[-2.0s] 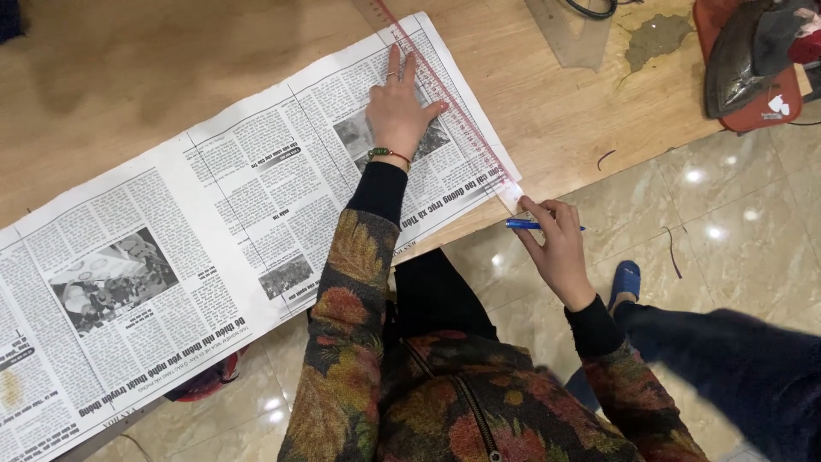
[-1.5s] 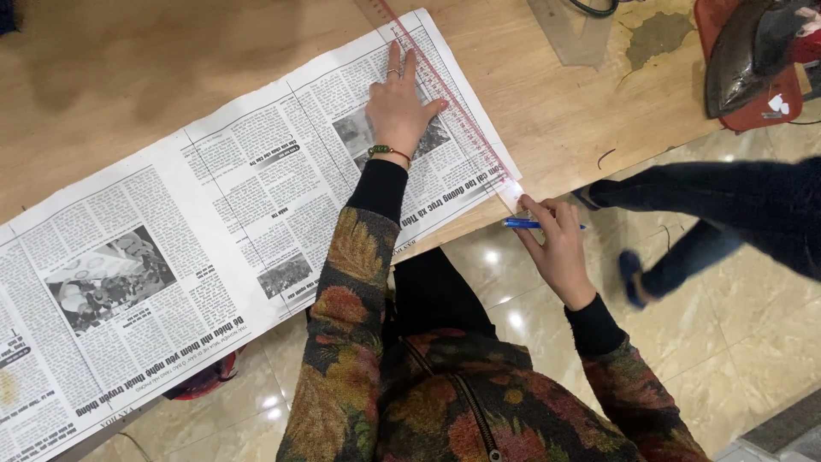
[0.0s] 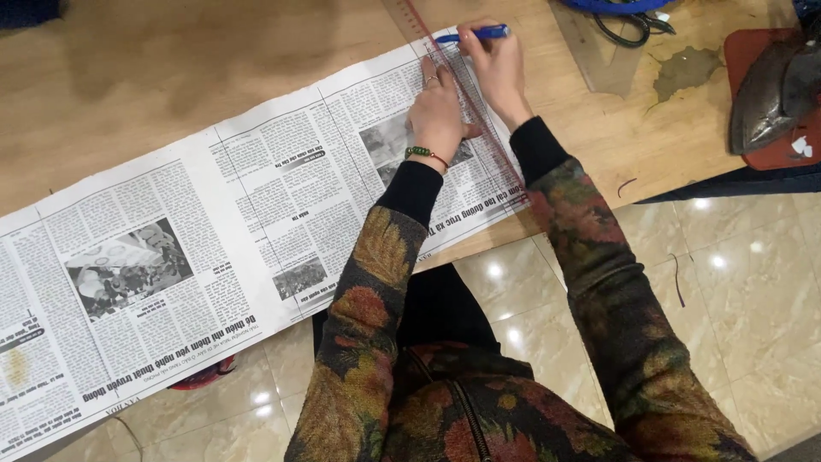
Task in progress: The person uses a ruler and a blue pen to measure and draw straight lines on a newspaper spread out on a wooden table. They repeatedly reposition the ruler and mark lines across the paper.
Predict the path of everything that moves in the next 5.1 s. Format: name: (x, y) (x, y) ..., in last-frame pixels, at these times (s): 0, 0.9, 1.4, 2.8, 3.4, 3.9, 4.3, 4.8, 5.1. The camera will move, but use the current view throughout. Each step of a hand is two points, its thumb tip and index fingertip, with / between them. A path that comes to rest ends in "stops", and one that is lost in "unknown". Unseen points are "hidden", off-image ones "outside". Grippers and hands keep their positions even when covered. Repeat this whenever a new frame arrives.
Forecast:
clear ruler with red markings: (488, 139) (491, 151) (493, 153) (389, 173) (331, 189) (290, 201) (333, 190) (301, 201) (299, 214)
blue pen: (472, 35) (608, 183) (573, 243) (495, 301) (457, 332) (444, 344) (455, 345) (440, 342) (427, 343)
left hand: (485, 133)/(438, 64) (483, 132)/(439, 63) (480, 165)/(467, 122) (425, 271)/(417, 271) (385, 275)/(395, 260) (358, 275)/(357, 262) (396, 284)/(393, 269) (362, 281)/(366, 269) (342, 269)/(341, 252)
right hand: (463, 31)/(459, 29) (590, 184)/(588, 205) (553, 243)/(561, 240) (468, 303)/(478, 270) (435, 325)/(440, 296) (423, 333)/(424, 314) (433, 329)/(433, 310) (418, 330)/(418, 311) (407, 339)/(404, 316)

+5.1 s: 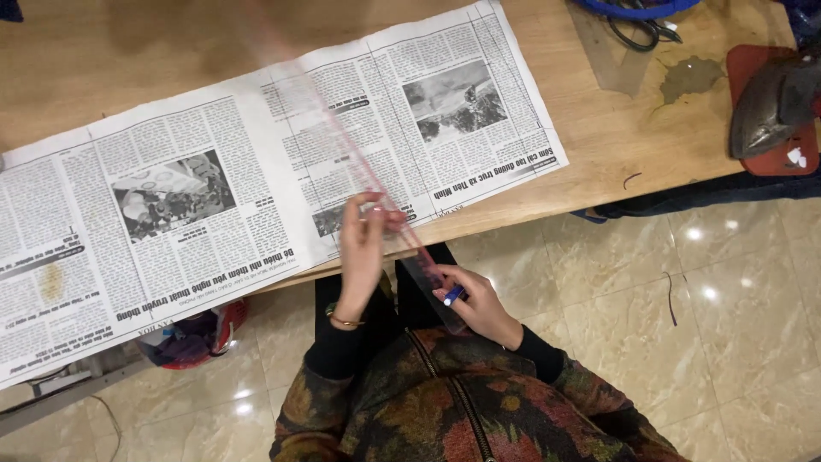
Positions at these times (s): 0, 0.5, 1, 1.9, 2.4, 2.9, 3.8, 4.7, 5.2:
clear ruler with red markings: (344, 157) (467, 141) (433, 170) (397, 176) (394, 195) (404, 195) (446, 231) (449, 225) (432, 224)
blue pen: (453, 295) (512, 254) (499, 264) (474, 257) (466, 278) (469, 272) (498, 287) (491, 288) (473, 280)
left hand: (382, 211)/(382, 195) (461, 219)/(458, 189) (458, 232)/(461, 215) (407, 233)/(395, 214) (402, 232)/(398, 223) (401, 237)/(397, 221) (383, 166)/(363, 125) (404, 143)/(377, 111) (401, 149)/(376, 118)
right hand: (433, 291)/(432, 269) (490, 252)/(480, 238) (475, 269)/(476, 238) (447, 257)/(447, 228) (441, 276)/(441, 249) (447, 269)/(447, 243) (477, 284)/(477, 257) (468, 287)/(470, 261) (451, 281)/(457, 251)

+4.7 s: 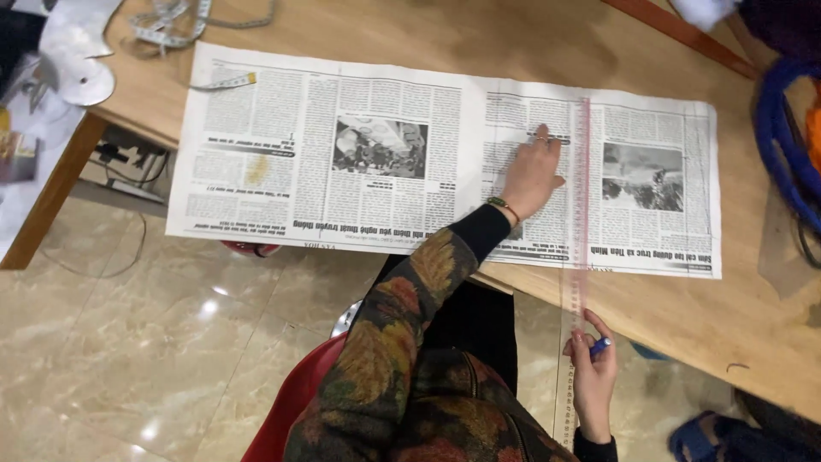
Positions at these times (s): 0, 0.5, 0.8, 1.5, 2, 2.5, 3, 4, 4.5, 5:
clear ruler with red markings: (577, 272) (565, 264) (564, 272) (560, 273) (561, 276) stops
blue pen: (599, 346) (585, 331) (583, 348) (585, 335) stops
left hand: (563, 182)/(555, 144) (564, 187)/(556, 151) (566, 185)/(567, 132) (573, 178)/(572, 127) (566, 181)/(567, 125) (568, 189)/(569, 135) stops
right hand: (576, 335)/(585, 313) (564, 323)/(577, 298) (562, 336)/(574, 311) (569, 325)/(574, 298) (573, 321)/(576, 298) (573, 326)/(576, 303) stops

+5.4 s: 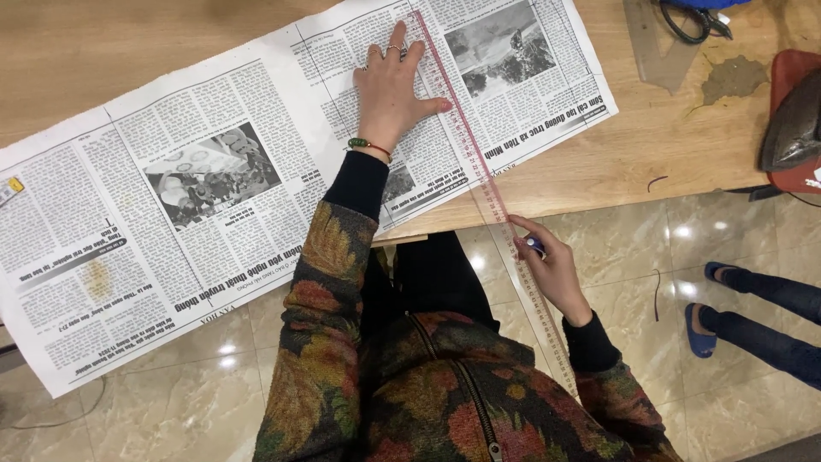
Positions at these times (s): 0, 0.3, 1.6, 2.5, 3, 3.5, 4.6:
clear ruler with red markings: (488, 201) (487, 201) (492, 203) (494, 199) (492, 199) (490, 176) (454, 148)
blue pen: (535, 245) (535, 245) (618, 155) outside outside (553, 228) (527, 181)
long newspaper sheet: (310, 154) (310, 154) (310, 154) (310, 154) (310, 154) (310, 154) (297, 181)
left hand: (451, 105)/(421, 45) (452, 105)/(421, 46) (454, 109)/(422, 43) (461, 110)/(424, 41) (461, 108)/(425, 37) (460, 103)/(431, 26) (415, 213)/(367, 183)
right hand: (520, 243)/(511, 216) (518, 243)/(510, 217) (586, 145)/(571, 151) outside outside/(465, 6) (541, 239)/(538, 224) (503, 194)/(496, 194)

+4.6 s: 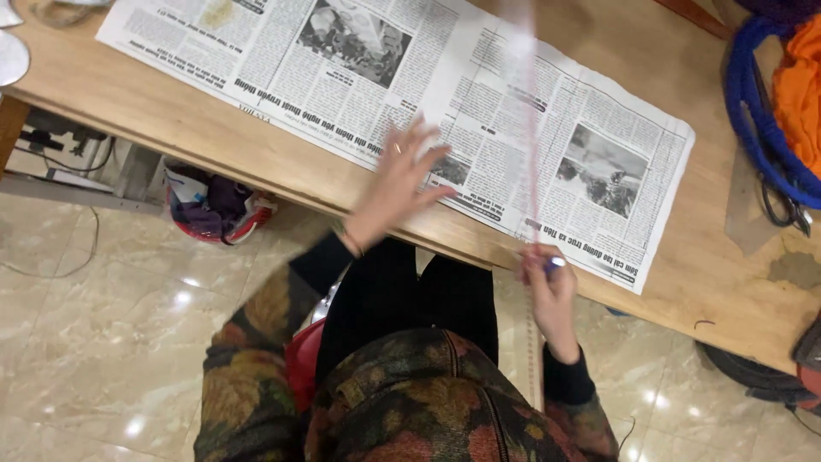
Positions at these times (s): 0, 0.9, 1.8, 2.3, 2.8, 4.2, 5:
clear ruler with red markings: (529, 193) (396, 239) (399, 241) (393, 249) (391, 242) (363, 210) (272, 196)
blue pen: (552, 266) (505, 243) (505, 244) (504, 243) (531, 97) (504, 158) (526, 184)
left hand: (462, 198)/(455, 146) (381, 266)/(382, 239) (386, 266)/(396, 236) (384, 271)/(396, 241) (379, 265)/(391, 233) (347, 248)/(350, 213) (267, 211)/(272, 179)
right hand: (527, 258)/(522, 253) (491, 243)/(491, 224) (497, 247)/(492, 232) (497, 248)/(492, 232) (523, 93)/(513, 97) (474, 173)/(492, 171) (498, 198)/(514, 196)

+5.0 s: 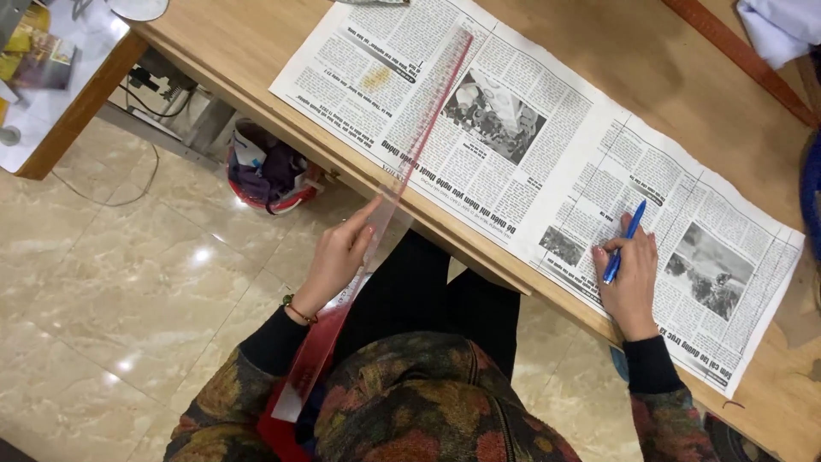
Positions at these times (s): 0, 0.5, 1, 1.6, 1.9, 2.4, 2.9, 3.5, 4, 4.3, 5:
clear ruler with red markings: (376, 218) (373, 221) (378, 215) (376, 213) (373, 213) (375, 209) (373, 206) (375, 210) (374, 210) (375, 213) (366, 95)
blue pen: (623, 241) (626, 241) (627, 240) (628, 242) (629, 242) (628, 239) (570, 141) (540, 31) (529, 20) (540, 23) (515, 157)
left hand: (369, 232)/(379, 202) (375, 227)/(378, 193) (376, 228)/(383, 198) (375, 216)/(381, 188) (374, 216)/(381, 189) (379, 209)/(384, 182) (380, 209)/(386, 181) (381, 211)/(381, 176) (382, 212)/(383, 177) (383, 211)/(384, 175) (360, 103)/(354, 71)
right hand: (591, 249)/(606, 250) (594, 248)/(607, 248) (596, 246)/(608, 247) (595, 247)/(607, 247) (597, 247)/(609, 248) (596, 246)/(607, 244) (558, 151)/(558, 125) (530, 26)/(518, 27) (519, 17)/(505, 26) (524, 23)/(517, 24) (487, 165)/(496, 154)

